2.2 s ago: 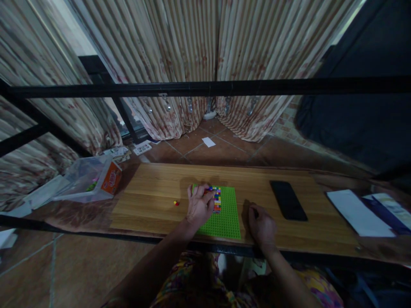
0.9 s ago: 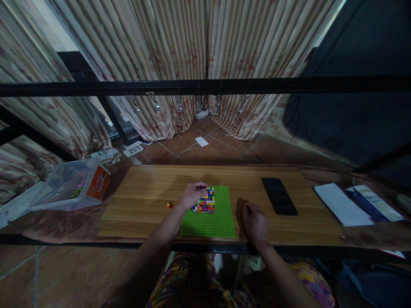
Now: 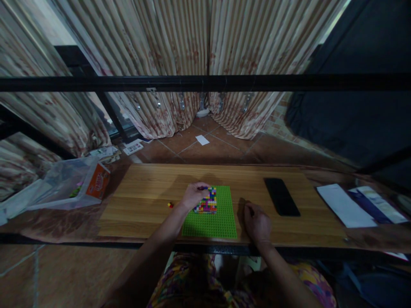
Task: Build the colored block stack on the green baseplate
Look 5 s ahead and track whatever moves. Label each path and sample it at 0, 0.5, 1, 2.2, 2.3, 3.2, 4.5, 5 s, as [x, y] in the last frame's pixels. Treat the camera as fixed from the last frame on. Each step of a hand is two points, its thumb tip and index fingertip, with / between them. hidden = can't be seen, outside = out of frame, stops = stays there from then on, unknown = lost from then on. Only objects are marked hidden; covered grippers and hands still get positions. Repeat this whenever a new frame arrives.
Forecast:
left hand: [208, 193]/[212, 189] [206, 195]/[210, 190] [225, 186]/[220, 182] [203, 187]/[202, 177] [181, 191]/[182, 184] [167, 208]/[172, 207] [210, 198]/[210, 198] [212, 195]/[211, 196]

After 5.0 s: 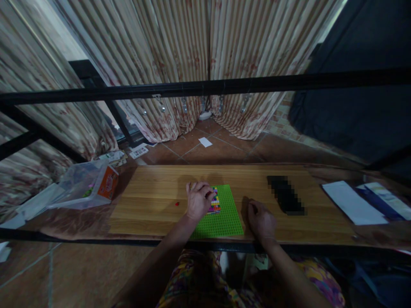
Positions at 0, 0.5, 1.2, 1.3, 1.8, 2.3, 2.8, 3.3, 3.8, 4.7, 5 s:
right hand: [251, 205]/[249, 205] [251, 205]/[249, 205] [251, 205]/[249, 204] [251, 205]/[249, 204] [251, 205]/[249, 205] [251, 205]/[249, 204] [251, 205]/[250, 204] [251, 206]/[250, 204] [251, 205]/[250, 204] [257, 202]/[255, 201] [278, 192]/[301, 192]

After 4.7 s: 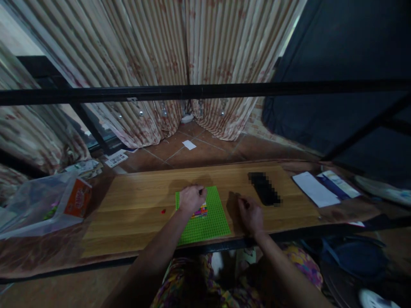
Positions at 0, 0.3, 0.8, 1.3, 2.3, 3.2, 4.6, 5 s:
left hand: [204, 190]/[204, 194] [204, 189]/[203, 192] [203, 188]/[202, 191] [203, 188]/[202, 191] [203, 188]/[202, 191] [204, 188]/[200, 193] [204, 178]/[204, 180] [197, 185]/[198, 183]
right hand: [241, 200]/[239, 199] [259, 187]/[277, 185] [254, 187]/[270, 185] [254, 186]/[269, 183] [267, 190]/[269, 184] [239, 184]/[237, 187] [231, 189]/[230, 193] [230, 190]/[230, 194]

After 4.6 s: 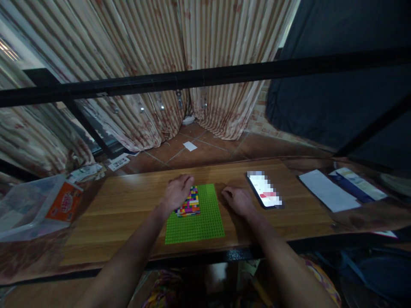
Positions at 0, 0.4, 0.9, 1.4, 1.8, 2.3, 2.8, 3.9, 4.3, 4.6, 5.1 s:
left hand: [192, 179]/[194, 182] [184, 187]/[187, 186] [186, 190]/[190, 189] [189, 195]/[197, 191] [193, 196]/[199, 195] [192, 195]/[199, 194] [200, 195]/[200, 196] [202, 209]/[191, 190] [201, 205]/[188, 187] [196, 207]/[187, 190] [197, 211]/[190, 193]
right hand: [225, 192]/[224, 197] [224, 193]/[224, 197] [210, 193]/[209, 184] [209, 190]/[203, 190] [209, 192]/[203, 192] [207, 191]/[202, 192] [203, 194]/[201, 192] [205, 204]/[209, 188] [204, 200]/[208, 186] [205, 200]/[210, 186] [206, 205]/[210, 188]

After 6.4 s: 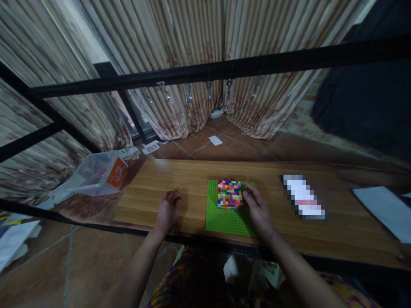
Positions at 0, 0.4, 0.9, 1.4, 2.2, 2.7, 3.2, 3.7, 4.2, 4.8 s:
small red brick: [179, 197] [179, 198] [195, 194] [223, 192] [237, 195] [245, 190] [246, 189] [242, 188] stops
left hand: [179, 200]/[181, 198] [179, 199]/[181, 199] [197, 195]/[197, 196] [222, 194]/[226, 192] [233, 195]/[239, 184] [221, 193]/[222, 183] [220, 204]/[216, 188] [222, 205]/[216, 189] [223, 205]/[216, 186] [224, 210]/[229, 198]
right hand: [244, 192]/[243, 185] [245, 191]/[242, 185] [245, 191]/[242, 185] [249, 189]/[245, 184] [240, 197]/[234, 191] [248, 193]/[243, 190] [247, 190]/[245, 190] [244, 191]/[242, 187] stops

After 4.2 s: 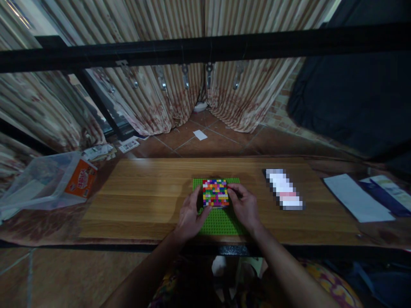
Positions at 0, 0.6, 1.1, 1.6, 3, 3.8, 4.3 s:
left hand: [208, 207]/[200, 187] [210, 212]/[214, 199] [210, 214]/[214, 199] [209, 214]/[214, 198] [213, 217]/[218, 202] [206, 178]/[212, 179] [208, 179]/[211, 182]
right hand: [230, 190]/[227, 187] [230, 189]/[227, 187] [226, 188]/[222, 185] [227, 187]/[224, 185] [223, 187]/[225, 179] [225, 180]/[220, 177] [224, 181]/[219, 181]

